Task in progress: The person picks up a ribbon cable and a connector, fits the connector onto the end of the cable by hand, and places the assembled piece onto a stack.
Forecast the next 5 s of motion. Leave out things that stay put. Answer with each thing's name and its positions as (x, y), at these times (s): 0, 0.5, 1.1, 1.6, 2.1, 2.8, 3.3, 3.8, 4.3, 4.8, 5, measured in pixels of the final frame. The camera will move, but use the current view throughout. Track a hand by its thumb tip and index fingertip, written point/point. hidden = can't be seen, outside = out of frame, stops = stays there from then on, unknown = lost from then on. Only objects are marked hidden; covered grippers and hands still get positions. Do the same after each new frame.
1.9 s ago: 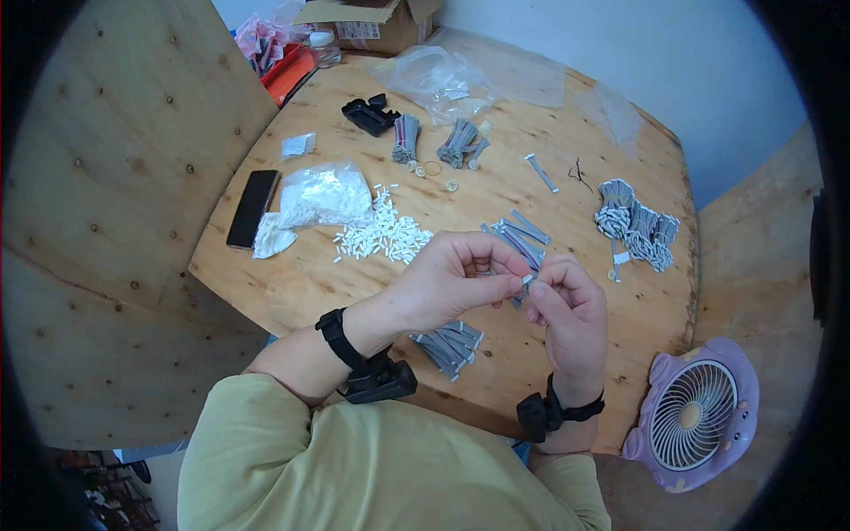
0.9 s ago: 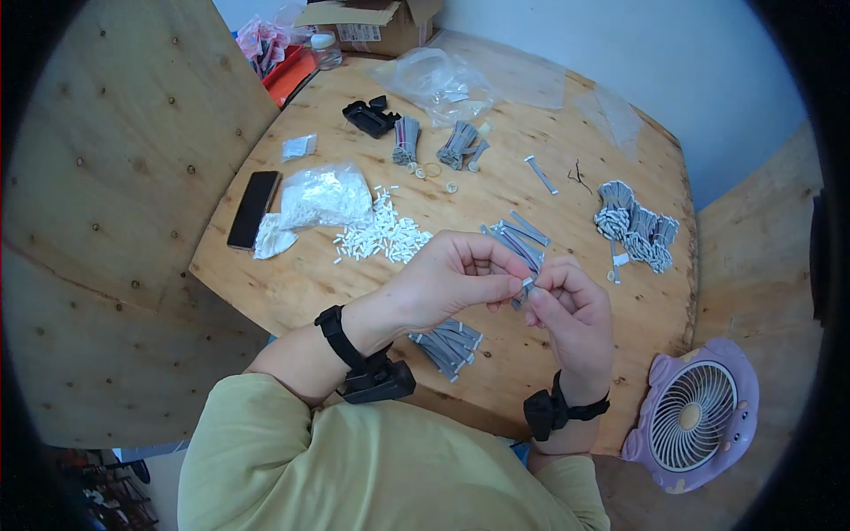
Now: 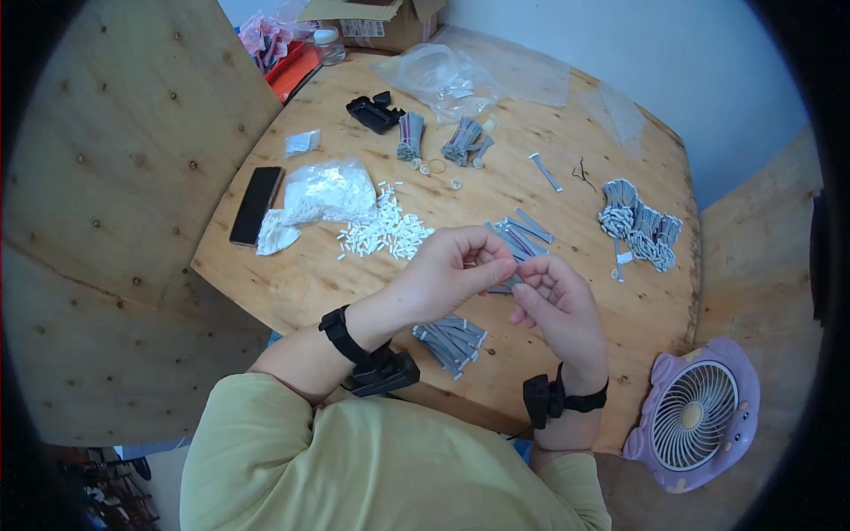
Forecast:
grey ribbon cable: (513, 281) (485, 297) (451, 323) hidden hidden hidden hidden hidden hidden hidden hidden
grey ribbon cable: hidden (496, 277) (492, 272) (493, 272) (508, 279) (484, 284) (472, 297) (465, 300) stops
small white connector: (515, 269) (464, 278) hidden hidden hidden hidden hidden hidden hidden hidden hidden
small white connector: hidden hidden hidden hidden hidden (460, 271) (463, 292) stops
left hand: (512, 267)/(511, 266) (463, 268)/(458, 272) (431, 297)/(420, 299) (420, 248)/(418, 242) (433, 243)/(431, 235) (453, 272)/(460, 268) (457, 289)/(462, 286) (456, 295)/(463, 293) (456, 292)/(461, 293) (454, 290)/(463, 290) (453, 288)/(462, 284)
right hand: (520, 290)/(522, 278) (522, 295)/(519, 286) (502, 279)/(506, 275) (503, 277)/(506, 275) (512, 282)/(517, 283) (484, 292)/(486, 283) (473, 301)/(473, 297) (469, 303)/(466, 305) stops

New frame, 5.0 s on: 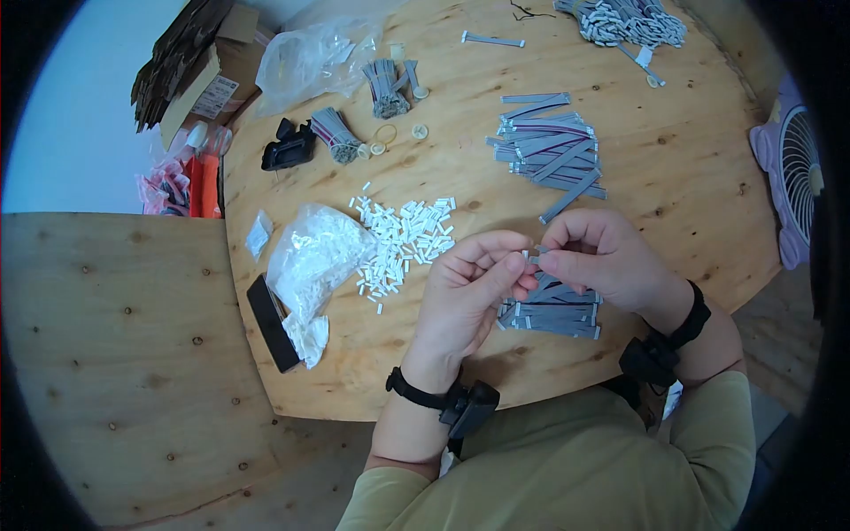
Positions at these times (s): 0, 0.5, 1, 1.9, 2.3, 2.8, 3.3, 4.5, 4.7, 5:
grey ribbon cable: (537, 259) (537, 266) (540, 266) (540, 258) (539, 259) (535, 261) (537, 262) (540, 263) (537, 270) (534, 233)
small white connector: (525, 254) (528, 263) (529, 263) (530, 258) (530, 259) (526, 258) (528, 258) (533, 261) (534, 267) (502, 251)
left hand: (514, 259)/(521, 243) (512, 264)/(524, 252) (517, 269)/(525, 253) (522, 271)/(525, 249) (522, 274)/(522, 251) (518, 267)/(522, 245) (518, 269)/(521, 246) (523, 272)/(526, 253) (525, 263)/(522, 256) (494, 247)/(487, 242)

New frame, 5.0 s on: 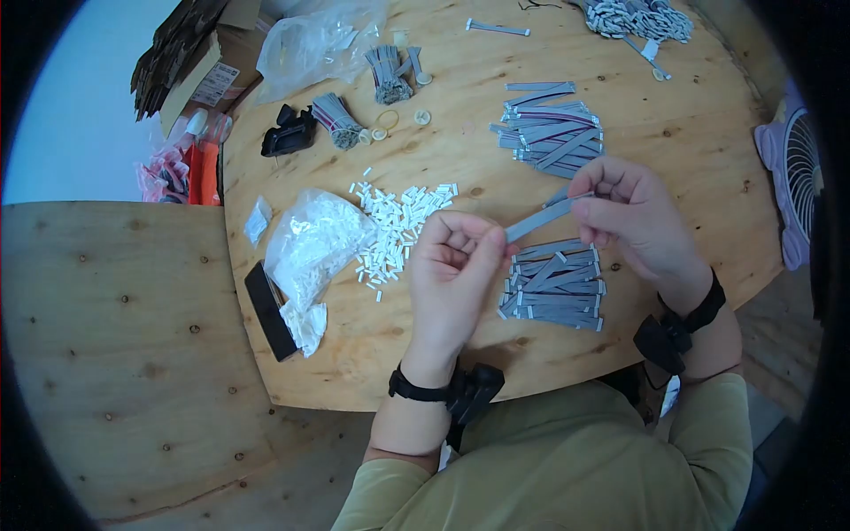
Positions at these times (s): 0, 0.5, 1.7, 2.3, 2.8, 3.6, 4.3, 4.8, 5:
grey ribbon cable: (539, 219) (573, 225) (540, 247) (543, 249) (554, 232) (547, 240) (544, 258) stops
small white connector: hidden hidden hidden hidden hidden (508, 241) (531, 258) stops
left hand: (498, 232)/(490, 227) (548, 269)/(545, 254) (518, 240)/(531, 243) (517, 241)/(528, 242) (454, 241)/(447, 240) (509, 251)/(501, 235) (511, 257)/(522, 249) (515, 260)/(526, 252) (518, 263)/(528, 246)
right hand: (579, 206)/(574, 197) (572, 215)/(574, 215) (554, 254)/(551, 255) (548, 252)/(545, 254) (550, 242)/(553, 246) (546, 251)/(550, 255) (549, 272)/(548, 272) (548, 272)/(550, 270) (550, 267)/(552, 266)

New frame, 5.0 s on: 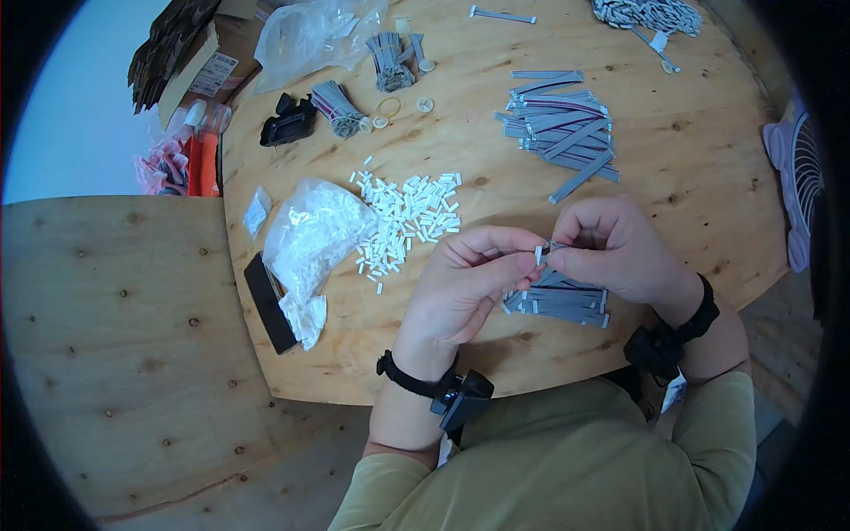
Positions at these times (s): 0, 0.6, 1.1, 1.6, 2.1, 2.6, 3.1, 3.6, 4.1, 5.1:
grey ribbon cable: (554, 248) (554, 248) (553, 245) (550, 241) (549, 240) (544, 234) (540, 247) stops
small white connector: (538, 254) (539, 253) (539, 250) (538, 242) (539, 243) (534, 239) (532, 242) (533, 235) (537, 242) (539, 242)
left hand: (524, 257)/(535, 240) (529, 260)/(534, 238) (529, 260)/(533, 236) (528, 252)/(534, 231) (529, 253)/(537, 231) (523, 247)/(530, 228) stops
right hand: (558, 262)/(560, 261) (557, 263)/(559, 262) (557, 256)/(560, 257) (554, 251)/(554, 253) (552, 251)/(550, 255) (556, 238)/(556, 240) (552, 248)/(552, 250) (555, 244)/(561, 247) stops

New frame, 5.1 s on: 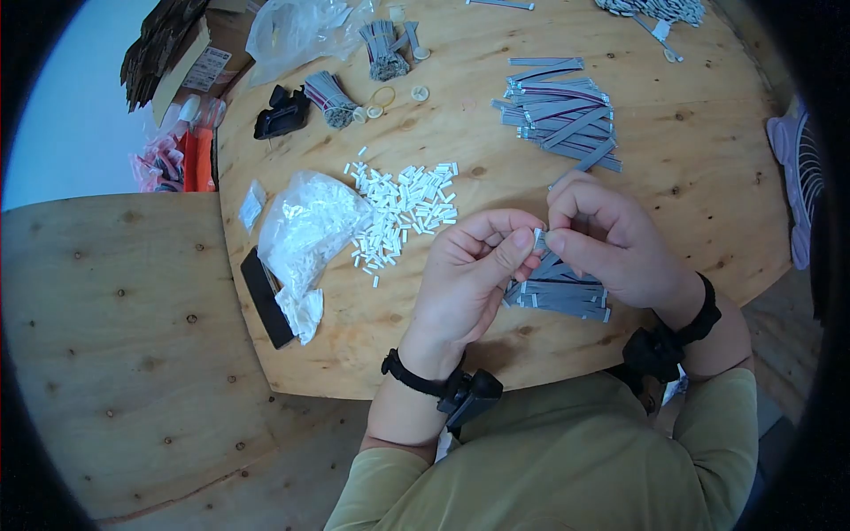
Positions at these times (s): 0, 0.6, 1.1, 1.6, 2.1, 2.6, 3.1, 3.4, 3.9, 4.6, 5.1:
grey ribbon cable: (591, 159) (591, 159) (591, 159) (591, 159) (591, 159) (591, 159) (591, 159) (591, 159) (591, 159) (556, 181) (558, 184)
small white connector: (538, 235) (538, 233) (538, 236) (538, 237) (537, 237) (539, 236) (537, 238) (538, 238) (527, 239) (515, 239) (515, 239)
left hand: (520, 234)/(531, 222) (521, 232)/(532, 221) (520, 234)/(531, 222) (522, 238)/(532, 224) (523, 241)/(533, 226) (529, 250)/(533, 225) (524, 247)/(530, 224) (526, 249)/(532, 227) (540, 248)/(537, 249) (438, 208)/(437, 207) (458, 238)/(455, 230)
right hand: (558, 242)/(564, 243) (557, 238)/(565, 235) (557, 243)/(563, 241) (556, 243)/(566, 244) (556, 243)/(566, 245) (555, 239)/(567, 240) (557, 244)/(560, 245) (556, 241)/(559, 243) (576, 256)/(585, 260) (583, 177)/(581, 172) (585, 184)/(580, 174)

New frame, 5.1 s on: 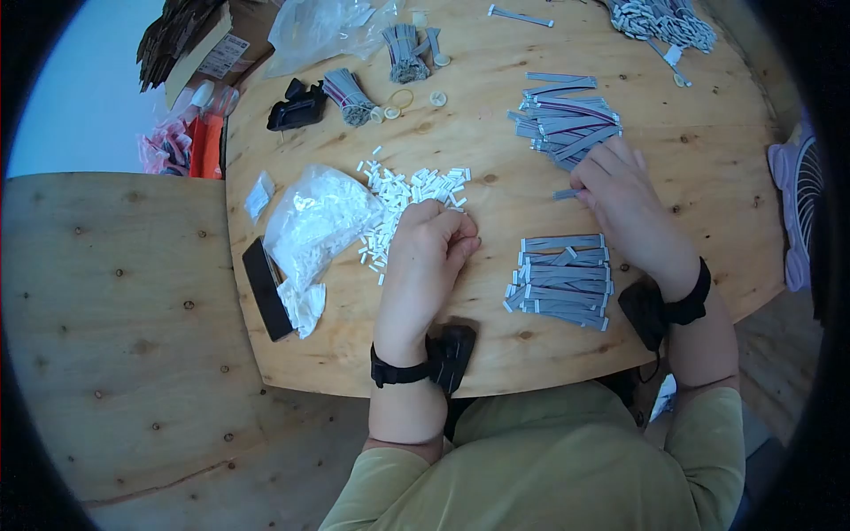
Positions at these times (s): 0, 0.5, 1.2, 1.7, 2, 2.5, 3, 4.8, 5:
grey ribbon cable: (571, 194) (564, 206) (563, 224) (558, 241) (555, 243) (555, 243) (555, 233) (554, 246) (554, 244)
small white connector: (475, 239) (499, 218) hidden hidden hidden hidden (527, 223) hidden (545, 242)
left hand: (468, 241)/(466, 233) (509, 224)/(510, 207) (533, 234)/(533, 220) (535, 238)/(539, 228) (538, 235)/(542, 234) (534, 229)/(538, 234) (531, 223)/(534, 217) unknown
right hand: (592, 197)/(589, 187) (574, 214)/(566, 202) (568, 229)/(566, 227) (565, 241)/(559, 243) (561, 244)/(559, 248) (558, 246)/(555, 240) (560, 234)/(558, 240) (564, 248)/(561, 252) (562, 248)/(562, 250)

